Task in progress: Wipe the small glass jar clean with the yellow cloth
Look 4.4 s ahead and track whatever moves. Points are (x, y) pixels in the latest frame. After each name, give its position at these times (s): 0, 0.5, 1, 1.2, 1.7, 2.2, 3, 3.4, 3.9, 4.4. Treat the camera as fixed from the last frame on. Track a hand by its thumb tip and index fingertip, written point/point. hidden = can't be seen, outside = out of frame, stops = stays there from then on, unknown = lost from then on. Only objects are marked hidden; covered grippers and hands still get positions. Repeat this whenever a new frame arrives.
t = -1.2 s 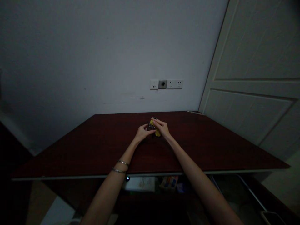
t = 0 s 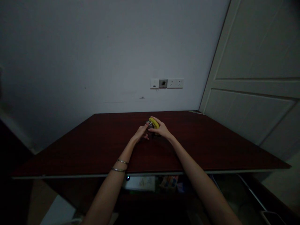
left hand: (148, 123)/(151, 131) (154, 132)/(151, 123) (155, 133)/(151, 121) (157, 135)/(152, 123) (156, 132)/(153, 126) (156, 131)/(153, 126) (152, 126)/(151, 127) (147, 122)/(152, 128) (156, 133)/(152, 121) (156, 132)/(152, 123)
right hand: (150, 130)/(151, 117) (151, 125)/(153, 115) (154, 122)/(151, 119) (155, 121)/(153, 119) (155, 121)/(152, 119) (155, 120)/(153, 118) (154, 125)/(151, 117) (150, 130)/(152, 117) (152, 124)/(153, 117) (152, 124)/(150, 121)

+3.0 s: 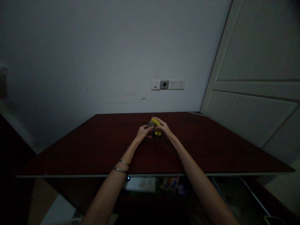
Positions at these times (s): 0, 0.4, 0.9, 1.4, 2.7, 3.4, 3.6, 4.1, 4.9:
left hand: (153, 127)/(152, 128) (148, 123)/(153, 129) (157, 134)/(153, 122) (157, 132)/(153, 124) (157, 134)/(152, 125) (157, 131)/(153, 126) (155, 128)/(153, 127) (152, 126)/(154, 128) (157, 132)/(153, 124)
right hand: (155, 126)/(153, 118) (151, 131)/(153, 118) (153, 125)/(154, 117) (153, 125)/(151, 122) (154, 123)/(152, 121) (156, 122)/(153, 119) (156, 126)/(151, 120) (153, 127)/(155, 116) (153, 126)/(151, 123)

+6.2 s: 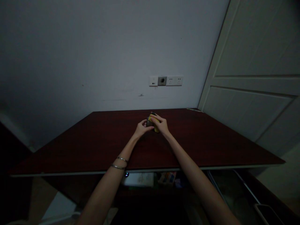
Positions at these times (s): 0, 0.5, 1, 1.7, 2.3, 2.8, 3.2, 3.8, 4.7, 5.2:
left hand: (154, 127)/(151, 121) (153, 126)/(149, 123) (154, 129)/(147, 120) (154, 129)/(146, 116) (150, 122)/(147, 116) (142, 117)/(146, 117) (141, 117)/(147, 119) (145, 118)/(151, 125) (142, 120)/(149, 124) (147, 119)/(153, 126)
right hand: (152, 119)/(150, 116) (152, 120)/(150, 117) (152, 119)/(150, 116) (153, 119)/(154, 115) (156, 117)/(155, 116) (152, 119)/(150, 115) (148, 125)/(147, 116) (151, 123)/(148, 118) (150, 128)/(147, 122) (150, 121)/(147, 116)

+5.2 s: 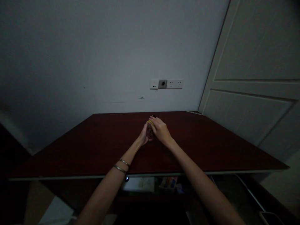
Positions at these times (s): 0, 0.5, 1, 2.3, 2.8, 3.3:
yellow and grey cloth: (152, 122) (153, 127) (156, 126) (156, 129) (153, 129) (159, 127)
left hand: (148, 122)/(154, 129) (143, 122)/(149, 124) (146, 122)/(152, 128) (143, 122)/(150, 126) unknown
right hand: (150, 124)/(147, 119) (153, 133)/(149, 126) (153, 121)/(150, 119) (154, 122)/(152, 119) (146, 134)/(141, 127) (144, 123)/(141, 118)

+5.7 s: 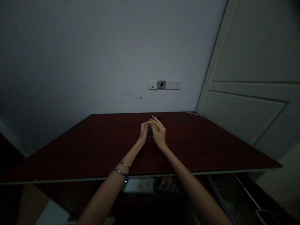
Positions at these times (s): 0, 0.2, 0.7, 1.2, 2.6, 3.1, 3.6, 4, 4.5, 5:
small round glass jar: (150, 130) (150, 125) (156, 130) (154, 128) (151, 126) (150, 125) (152, 126) (151, 127) (151, 126) (150, 125)
left hand: (148, 123)/(147, 123) (154, 128)/(147, 122) (161, 140)/(155, 122) (159, 136)/(148, 119) (156, 131)/(147, 120) (154, 131)/(148, 121) (155, 131)/(150, 120) (156, 133)/(148, 121) stops
right hand: (152, 124)/(150, 119) (155, 119)/(153, 117) (159, 121)/(155, 123) (160, 120)/(155, 123) (158, 116)/(153, 119) stops

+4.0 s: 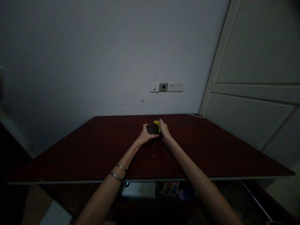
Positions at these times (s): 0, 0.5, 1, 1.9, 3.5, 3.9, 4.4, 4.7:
small round glass jar: (153, 129) (153, 128) (152, 127) (146, 123) (184, 130) stops
yellow and grey cloth: (158, 128) (158, 127) (158, 128) (157, 135) (151, 138) stops
left hand: (158, 136)/(150, 123) (157, 135)/(150, 124) (157, 134)/(148, 124) (149, 128)/(144, 119) unknown
right hand: (160, 120)/(154, 122) (160, 120)/(154, 122) (159, 119)/(154, 121) (154, 130)/(154, 130) (188, 137)/(185, 128) stops

